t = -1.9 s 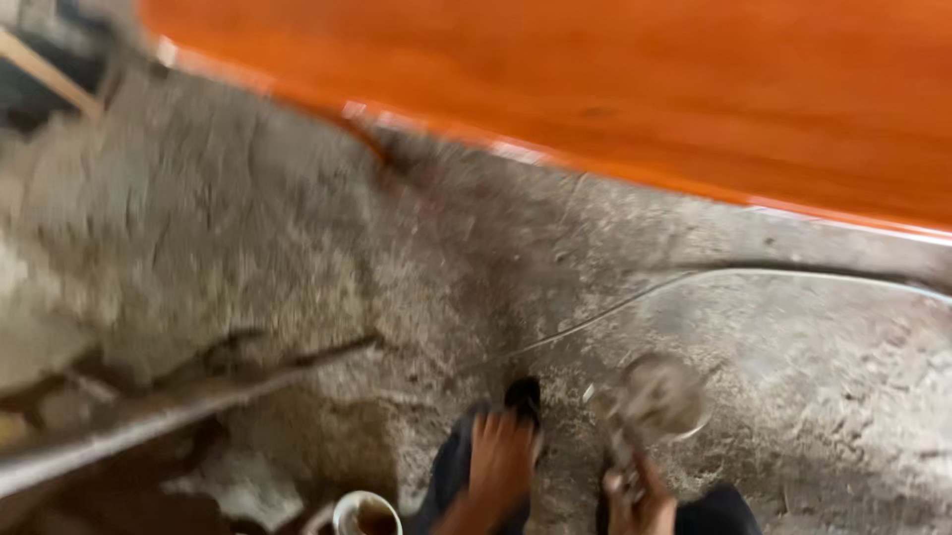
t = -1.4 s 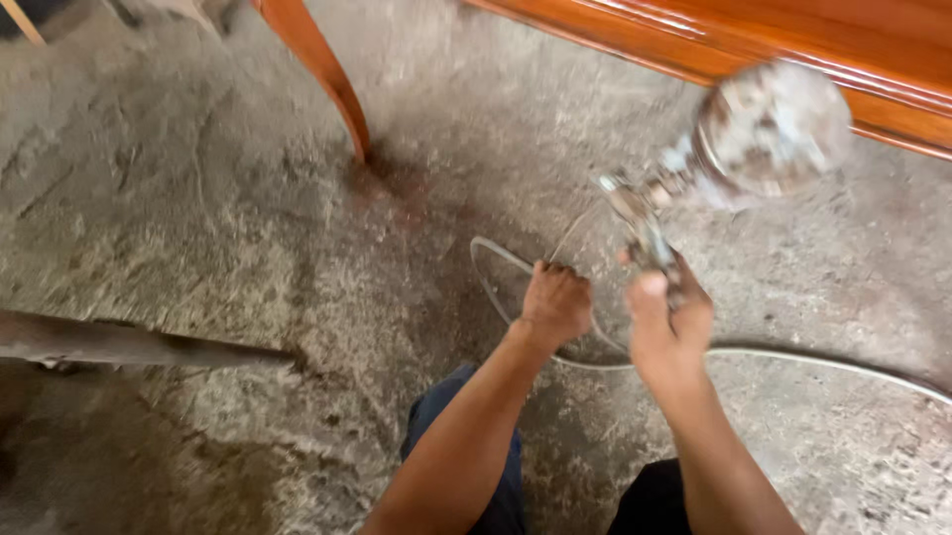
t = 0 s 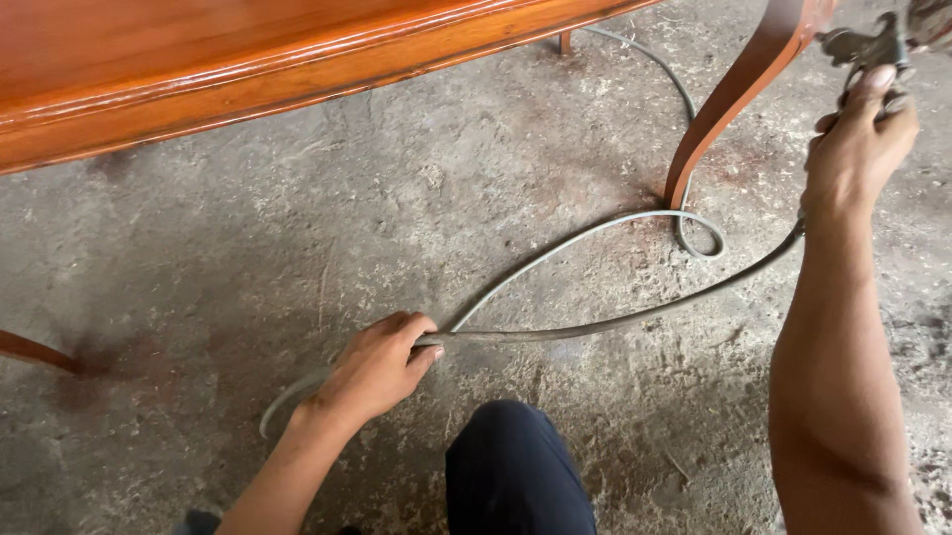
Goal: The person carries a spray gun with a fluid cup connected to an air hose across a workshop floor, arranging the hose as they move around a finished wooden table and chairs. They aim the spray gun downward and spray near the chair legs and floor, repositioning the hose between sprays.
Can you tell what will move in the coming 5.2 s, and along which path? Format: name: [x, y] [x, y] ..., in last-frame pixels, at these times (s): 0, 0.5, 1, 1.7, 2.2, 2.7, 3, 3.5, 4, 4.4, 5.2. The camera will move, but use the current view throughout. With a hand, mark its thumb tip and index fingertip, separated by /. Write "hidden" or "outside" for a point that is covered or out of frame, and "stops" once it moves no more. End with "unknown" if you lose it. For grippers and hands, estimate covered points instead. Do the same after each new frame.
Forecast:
metal spray gun with cup: [892, 45] [754, 88] [341, 189] outside outside outside outside outside outside outside [461, 158]
gray air hose: [521, 336] [451, 345] [317, 400] [209, 460] [218, 454] [208, 460] [209, 463] [212, 466] [233, 456] [237, 446] [359, 387]
left hand: [439, 350]/[429, 336] [373, 356]/[362, 344] [263, 379]/[264, 367] [172, 417]/[179, 404] [173, 396]/[179, 385] [153, 416]/[167, 400] [154, 415]/[166, 398] [147, 409]/[151, 393] [167, 403]/[180, 386] [191, 393]/[191, 377] [309, 370]/[325, 362]
right hand: [895, 70]/[863, 97] [747, 139]/[725, 147] [343, 254]/[364, 252] outside outside outside outside outside outside outside [436, 249]/[461, 221]

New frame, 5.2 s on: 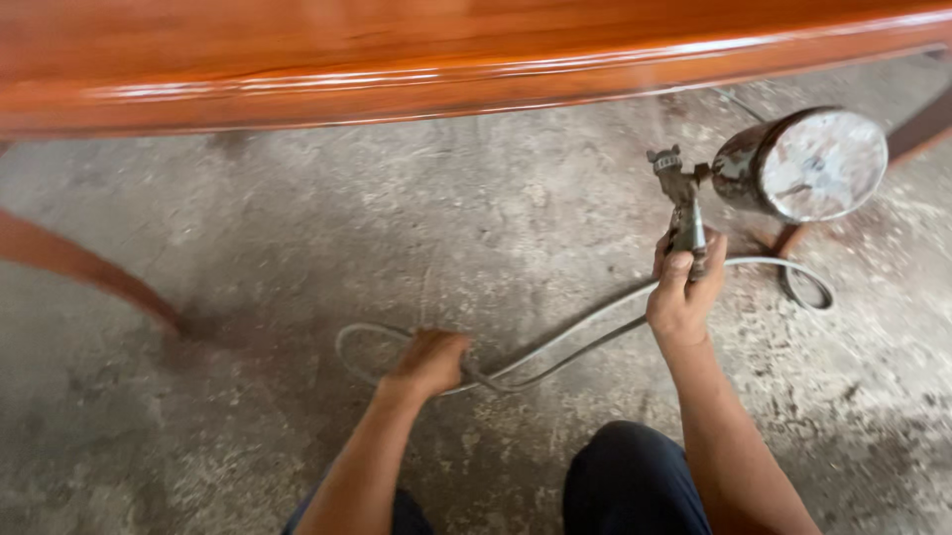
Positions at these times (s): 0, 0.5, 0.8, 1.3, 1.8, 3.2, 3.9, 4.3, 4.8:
metal spray gun with cup: [717, 175] outside outside [728, 177] [186, 181] outside [181, 251] [114, 232] [97, 206]
gray air hose: [503, 389] [602, 371] [630, 370] [505, 383] [423, 405] [312, 396] [358, 432] [364, 429] [367, 431]
left hand: [447, 364]/[459, 359] [532, 379]/[527, 369] [553, 373]/[546, 364] [455, 364]/[449, 356] [413, 379]/[415, 371] [395, 349]/[404, 331] [356, 417]/[345, 412] [346, 408]/[351, 403] [341, 401]/[347, 396]
right hand: [681, 259]/[681, 237] outside outside [730, 227]/[702, 241] [196, 262]/[232, 259] outside/[28, 256] [168, 304]/[182, 263] [142, 302]/[156, 275] [138, 260]/[169, 242]

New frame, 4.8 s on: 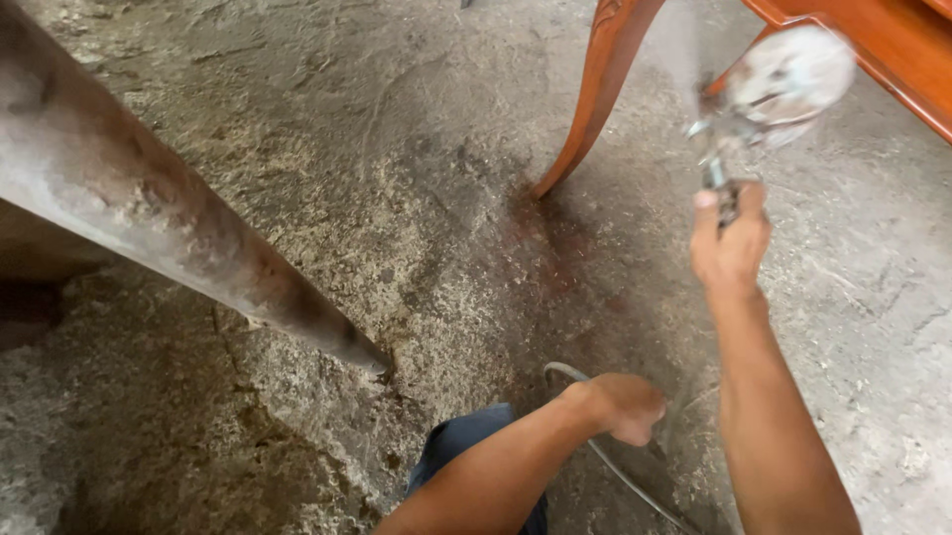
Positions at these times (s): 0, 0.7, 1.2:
metal spray gun with cup: [741, 126] [630, 207] [751, 83]
gray air hose: [617, 473] [614, 466] [609, 452]
left hand: [630, 429]/[630, 426] [607, 421]/[609, 417] [607, 395]/[617, 387]
right hand: [699, 191]/[722, 196] [611, 244]/[636, 249] [700, 150]/[717, 160]

